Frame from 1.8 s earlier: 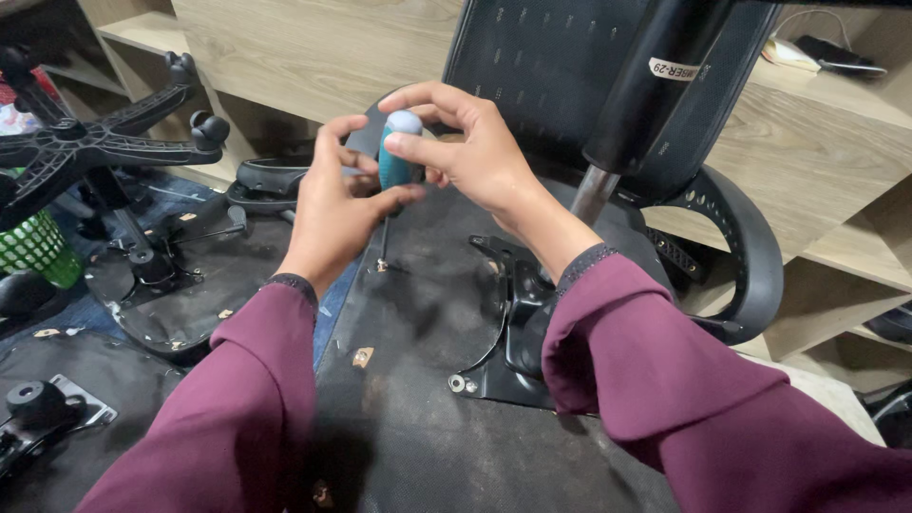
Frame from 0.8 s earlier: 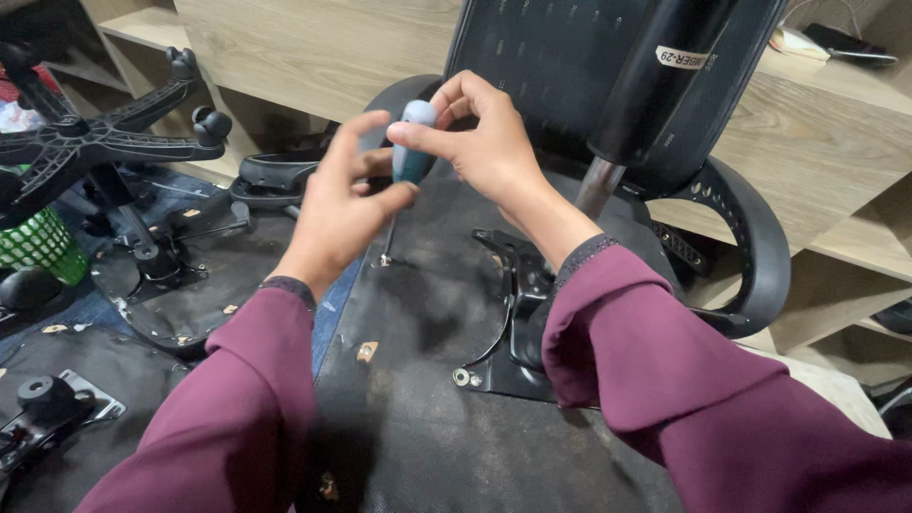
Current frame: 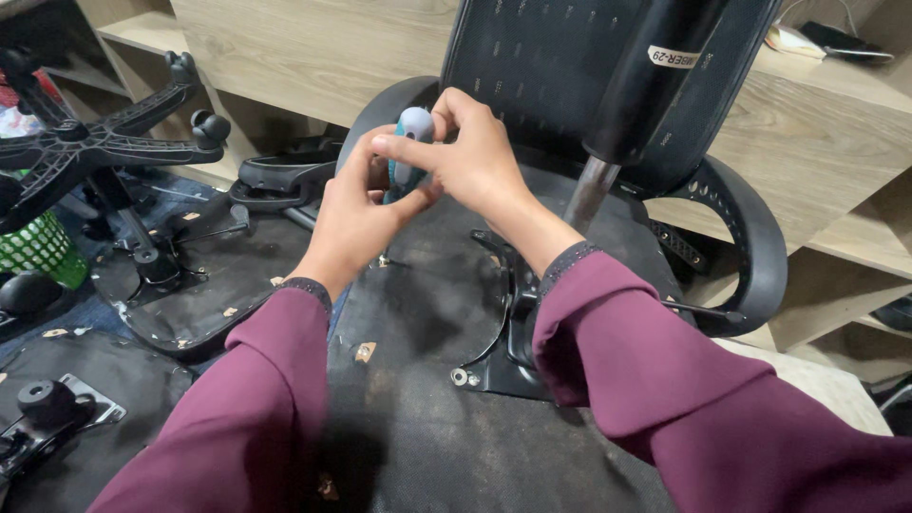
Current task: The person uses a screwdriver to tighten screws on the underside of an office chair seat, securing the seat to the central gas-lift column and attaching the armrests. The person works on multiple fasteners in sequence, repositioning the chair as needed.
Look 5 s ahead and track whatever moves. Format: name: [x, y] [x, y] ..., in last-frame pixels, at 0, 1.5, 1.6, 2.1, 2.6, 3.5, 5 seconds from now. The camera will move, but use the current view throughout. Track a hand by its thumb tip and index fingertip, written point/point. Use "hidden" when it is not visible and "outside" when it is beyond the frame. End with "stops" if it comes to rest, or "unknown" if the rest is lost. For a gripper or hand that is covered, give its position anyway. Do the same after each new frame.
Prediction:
left hand: [427, 197]/[398, 145] [411, 197]/[369, 126] [402, 182]/[374, 124] [415, 198]/[368, 125] [413, 195]/[372, 139] [407, 198]/[371, 137] [412, 192]/[388, 140]
right hand: [380, 145]/[443, 139] [395, 140]/[398, 106] [400, 141]/[395, 97] [385, 136]/[390, 99] [390, 138]/[393, 104] [389, 140]/[386, 104] [415, 156]/[410, 122]

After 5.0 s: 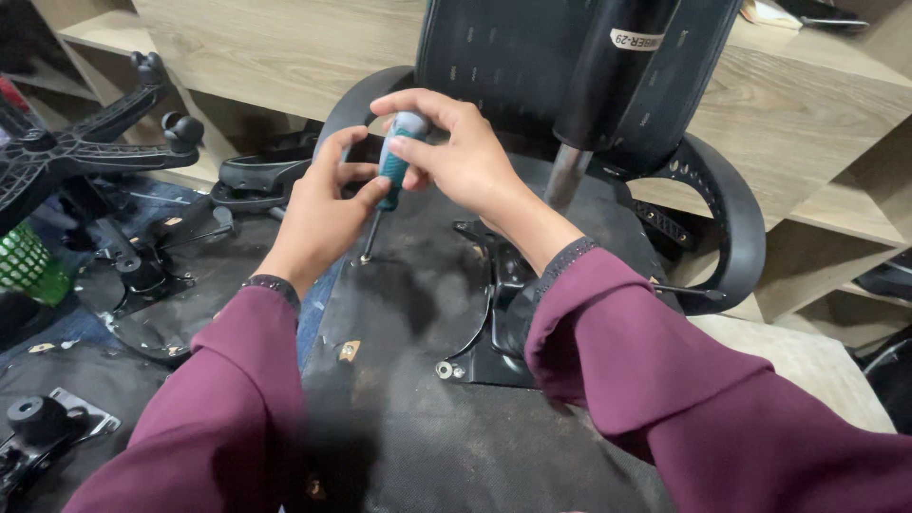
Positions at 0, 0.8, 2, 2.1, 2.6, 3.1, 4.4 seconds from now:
left hand: [391, 184]/[363, 131] [381, 182]/[354, 123] [402, 202]/[360, 131] [400, 198]/[371, 119] [413, 205]/[353, 123] [393, 201]/[346, 135] [405, 205]/[379, 138]
right hand: [388, 146]/[382, 111] [384, 136]/[389, 100] [373, 153]/[368, 102] [376, 146]/[371, 106] [376, 146]/[381, 107] [373, 157]/[371, 108] [382, 152]/[399, 119]

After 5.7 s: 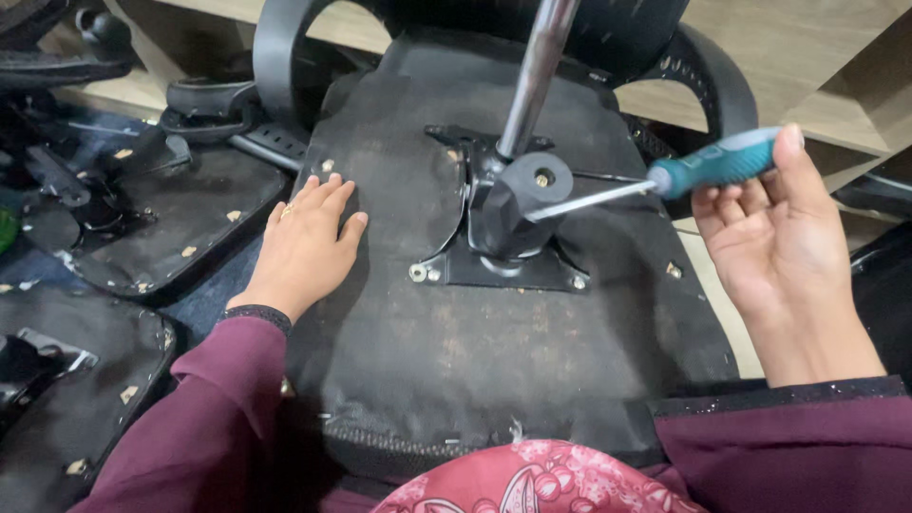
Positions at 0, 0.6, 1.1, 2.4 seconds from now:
teal and gray screwdriver: [667, 177] [653, 309] [652, 305] [645, 365]
left hand: [358, 218]/[345, 184] [304, 293]/[288, 260] [320, 279]/[314, 259] [417, 268]/[428, 260]
right hand: [795, 133]/[760, 146] [710, 225]/[673, 234] [709, 222]/[671, 232] [607, 289]/[609, 260]

